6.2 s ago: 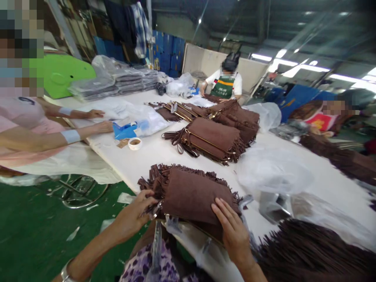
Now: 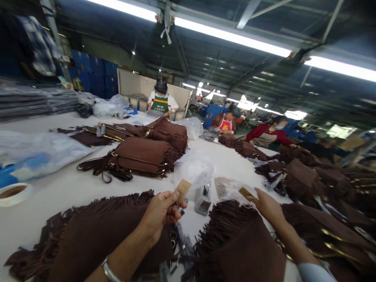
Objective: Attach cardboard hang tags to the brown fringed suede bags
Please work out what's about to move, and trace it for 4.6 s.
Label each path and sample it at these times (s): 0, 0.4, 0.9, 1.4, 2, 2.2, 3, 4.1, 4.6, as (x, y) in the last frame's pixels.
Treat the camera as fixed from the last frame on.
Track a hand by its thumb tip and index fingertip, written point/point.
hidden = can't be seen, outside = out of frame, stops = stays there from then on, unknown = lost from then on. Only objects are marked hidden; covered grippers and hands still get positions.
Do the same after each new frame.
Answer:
cardboard hang tag with string: (183, 190) (171, 210) (146, 219) (147, 251) outside outside hidden hidden hidden
left hand: (180, 193)/(182, 203) (160, 222)/(169, 237) (107, 279)/(120, 277) (98, 259)/(109, 265) (77, 281)/(94, 277) (77, 277)/(94, 271) outside/(102, 271) outside outside
right hand: (245, 192)/(246, 188) (167, 216)/(167, 200) (143, 218)/(147, 203) (144, 250)/(149, 232) outside outside outside outside unknown

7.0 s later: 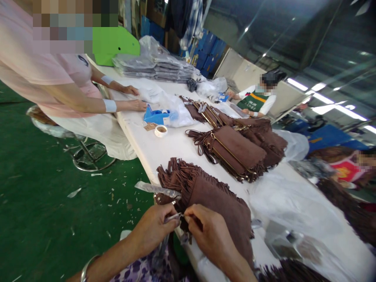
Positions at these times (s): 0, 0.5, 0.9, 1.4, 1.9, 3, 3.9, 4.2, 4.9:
left hand: (178, 220)/(175, 225) (179, 219)/(182, 220) (179, 212)/(182, 207) (181, 220)/(183, 223) (180, 210)/(177, 217) (181, 217)/(179, 217) (167, 200)/(167, 205) (169, 202)/(170, 205) (164, 197)/(163, 192)
right hand: (191, 219)/(186, 222) (187, 216)/(186, 224) (187, 218)/(184, 223) (186, 217)/(184, 224) (190, 218)/(185, 219) (189, 216)/(187, 223) (188, 236)/(184, 227) (192, 231)/(186, 228) (188, 218)/(184, 225)

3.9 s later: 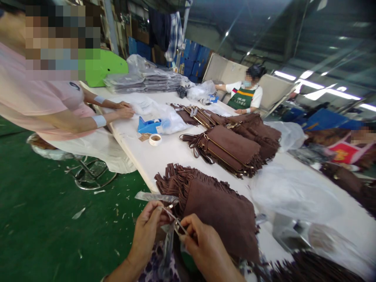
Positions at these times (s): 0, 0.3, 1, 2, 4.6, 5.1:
brown fringed suede bag: (217, 211) (217, 211) (217, 211) (217, 211) outside outside
left hand: (163, 206)/(164, 210) (163, 207)/(166, 210) (158, 202)/(157, 198) (172, 220)/(175, 228) unknown
right hand: (187, 239)/(182, 230) (189, 232)/(184, 230) (184, 220)/(181, 228) (184, 221)/(182, 221) outside unknown

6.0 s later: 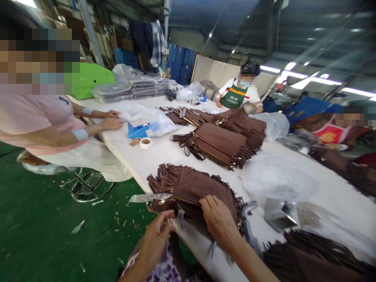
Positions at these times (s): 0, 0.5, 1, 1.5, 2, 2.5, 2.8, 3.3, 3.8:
brown fringed suede bag: (200, 192) (191, 187) (195, 187) (190, 192) (192, 192) (221, 164) (205, 185) (209, 190) (206, 194)
left hand: (172, 221)/(174, 214) (175, 219)/(177, 225) (167, 204)/(172, 201) (177, 214)/(176, 212) (194, 214)/(193, 224) (211, 192)/(213, 189) (191, 201)/(193, 199) (188, 220)/(190, 229) (182, 223)/(188, 222)
right hand: (205, 208)/(200, 205) (204, 196)/(198, 190) (202, 188)/(197, 184) (187, 191)/(182, 191) (209, 230)/(209, 215) (244, 192)/(236, 183) (238, 186)/(233, 183) (210, 210)/(211, 205) (200, 213)/(200, 211)

